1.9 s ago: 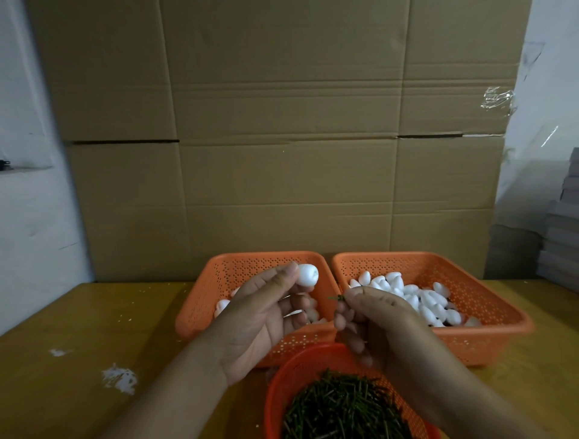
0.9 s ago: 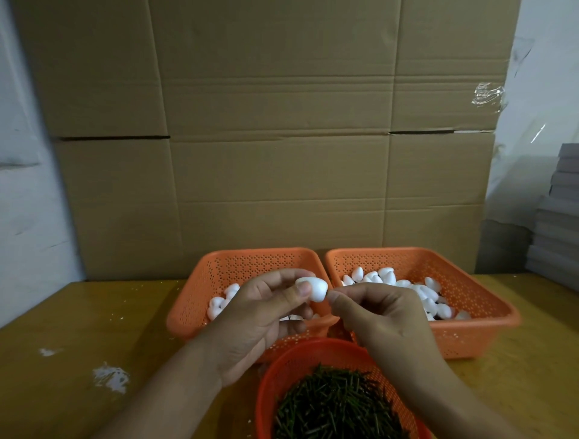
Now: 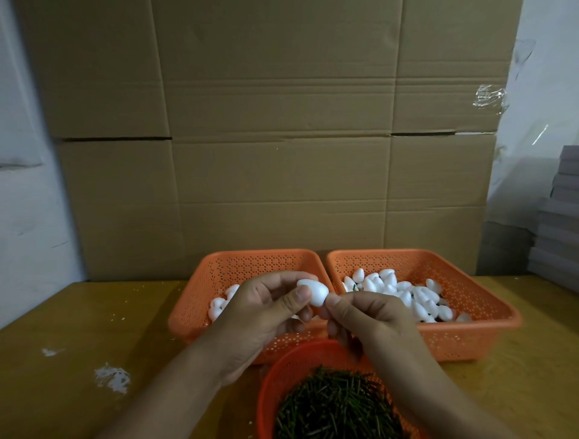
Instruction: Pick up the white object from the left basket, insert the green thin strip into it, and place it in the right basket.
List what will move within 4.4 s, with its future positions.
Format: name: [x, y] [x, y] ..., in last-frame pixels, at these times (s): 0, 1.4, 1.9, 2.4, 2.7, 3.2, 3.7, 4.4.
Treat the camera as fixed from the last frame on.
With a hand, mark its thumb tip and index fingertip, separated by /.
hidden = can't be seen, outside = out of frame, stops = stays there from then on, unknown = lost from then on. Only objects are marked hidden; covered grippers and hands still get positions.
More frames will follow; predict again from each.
white foam bud: [314, 292] [312, 312] [313, 309] [325, 319] [331, 320] [331, 324] stops
left hand: [311, 289]/[323, 283] [326, 302]/[323, 300] [329, 314]/[316, 293] [339, 321]/[329, 307] [337, 323]/[332, 307] [337, 323]/[334, 311] [340, 330]/[331, 307] [338, 331]/[338, 312]
right hand: [327, 297]/[317, 323] [320, 327]/[308, 329] [321, 329]/[313, 330] [335, 333]/[335, 337] [337, 340]/[337, 346] [343, 343]/[338, 348] [344, 342]/[343, 351] [345, 339]/[338, 354]

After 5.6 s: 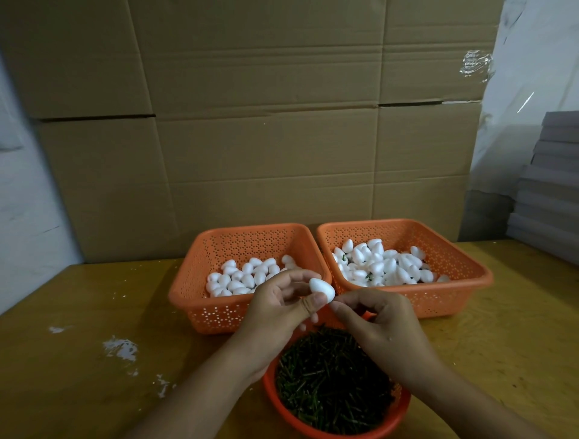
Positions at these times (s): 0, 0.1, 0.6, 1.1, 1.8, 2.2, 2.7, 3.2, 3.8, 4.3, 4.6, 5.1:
white foam bud: [322, 290] [322, 290] [356, 257] hidden hidden hidden hidden hidden hidden hidden hidden hidden
white foam bud: hidden hidden hidden hidden hidden hidden hidden [307, 267] [315, 304] stops
left hand: [327, 296]/[324, 278] [327, 295]/[324, 277] [305, 278]/[316, 270] [302, 284]/[314, 272] [261, 262]/[267, 252] [251, 287]/[267, 277] [254, 290]/[267, 277] [310, 275]/[310, 250] [322, 317]/[319, 287] [317, 317]/[315, 290] [320, 317]/[313, 300] [327, 309]/[324, 291]
right hand: [333, 305]/[327, 310] [332, 304]/[328, 309] [364, 272]/[361, 290] [357, 280]/[349, 285] [310, 408]/[288, 361] [309, 405]/[288, 360] [309, 406]/[288, 363] [311, 408]/[290, 363] [311, 377]/[292, 346] [324, 357]/[314, 344] [325, 349]/[321, 351] [327, 318]/[321, 322]

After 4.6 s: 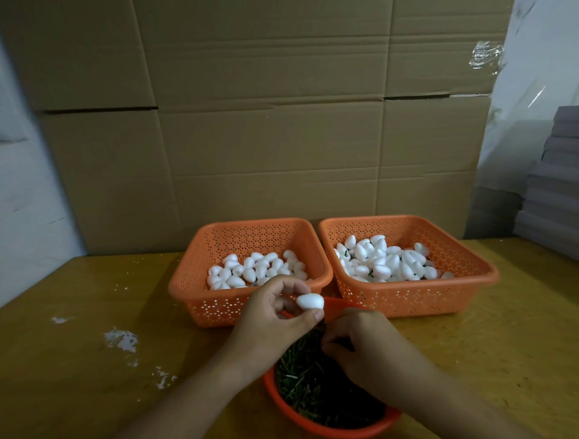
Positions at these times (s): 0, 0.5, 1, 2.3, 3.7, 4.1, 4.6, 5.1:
left hand: [320, 312]/[314, 294] [327, 303]/[324, 286] [307, 302]/[318, 285] [317, 317]/[326, 293] [312, 295]/[316, 280] [319, 304]/[315, 281] [323, 307]/[322, 286] [329, 305]/[323, 285]
right hand: [324, 344]/[320, 346] [327, 313]/[321, 316] [329, 316]/[324, 318] [325, 321]/[322, 322] [343, 291]/[329, 291] [341, 288]/[338, 294] [335, 293]/[329, 309] [334, 292]/[328, 310]

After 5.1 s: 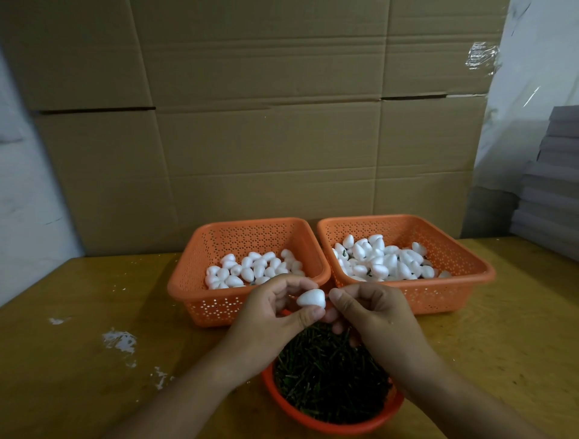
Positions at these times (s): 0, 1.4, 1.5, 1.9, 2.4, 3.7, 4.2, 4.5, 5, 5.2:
white foam bud: [312, 299] [313, 292] [315, 293] [321, 296] [319, 294] [350, 262] [358, 255] [398, 244] hidden hidden
thin green stem: [327, 298] hidden hidden hidden hidden hidden [358, 269] [404, 255] hidden hidden
left hand: [327, 304]/[321, 285] [325, 301]/[314, 268] [323, 299]/[311, 264] [333, 310]/[321, 277] [316, 302]/[324, 282] [277, 276]/[290, 260] [276, 279]/[289, 260] [278, 283]/[291, 262] [273, 280]/[287, 258] [272, 279]/[288, 259]
right hand: [332, 291]/[326, 310] [321, 308]/[317, 312] [319, 313]/[315, 317] [313, 315]/[318, 321] [317, 314]/[310, 327] [341, 282]/[340, 296] [355, 274]/[352, 290] [407, 259]/[412, 278] [340, 300]/[328, 297] [301, 360]/[288, 336]

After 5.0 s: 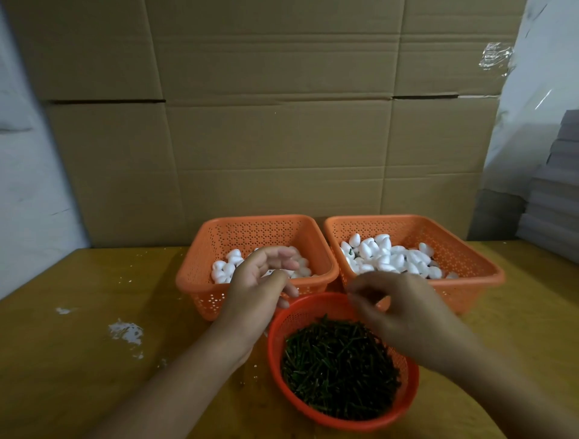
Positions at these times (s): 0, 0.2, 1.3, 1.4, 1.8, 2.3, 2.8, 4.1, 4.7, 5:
white foam bud: hidden hidden hidden hidden [280, 258] [311, 267] [303, 274] [311, 280] [308, 265] [307, 268]
left hand: [283, 276]/[298, 254] [282, 275]/[299, 255] [268, 276]/[284, 264] [267, 279]/[282, 270] [275, 266]/[282, 254] [316, 280]/[319, 260] [314, 285]/[313, 265] [320, 296]/[311, 274] [308, 254]/[322, 266] [309, 254]/[321, 259]
right hand: [350, 298]/[338, 295] [311, 356]/[297, 332] [312, 371]/[292, 352] [313, 370]/[292, 352] [314, 369]/[294, 354] [314, 369]/[295, 354] [314, 370]/[293, 353] [313, 367]/[293, 351] [336, 351]/[305, 331] [340, 349]/[321, 342]

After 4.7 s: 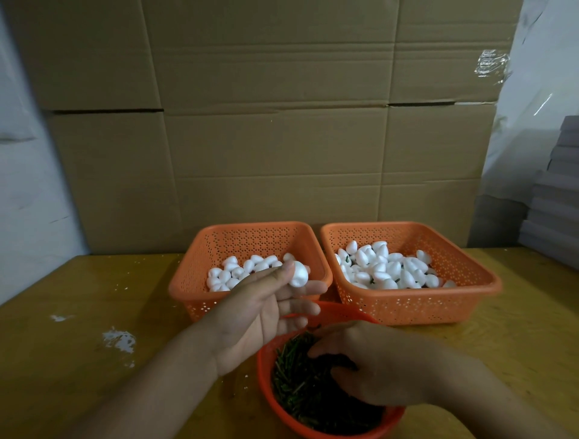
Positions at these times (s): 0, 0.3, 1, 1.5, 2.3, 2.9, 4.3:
white foam bud: [298, 274] [297, 277] [302, 282] [302, 281] [301, 279] [305, 283] [313, 282]
thin green stem: hidden hidden hidden hidden [342, 283] [329, 285] [320, 300]
left hand: [296, 263]/[312, 276] [297, 264]/[312, 268] [304, 277]/[313, 277] [304, 279]/[314, 279] [303, 282]/[308, 266] [311, 294]/[311, 270] [318, 288]/[318, 271]
right hand: [326, 363]/[296, 342] [331, 360]/[313, 352] [329, 364]/[331, 368] [311, 376]/[296, 376] [348, 283]/[329, 278] [340, 286]/[336, 282] [316, 304]/[316, 316]

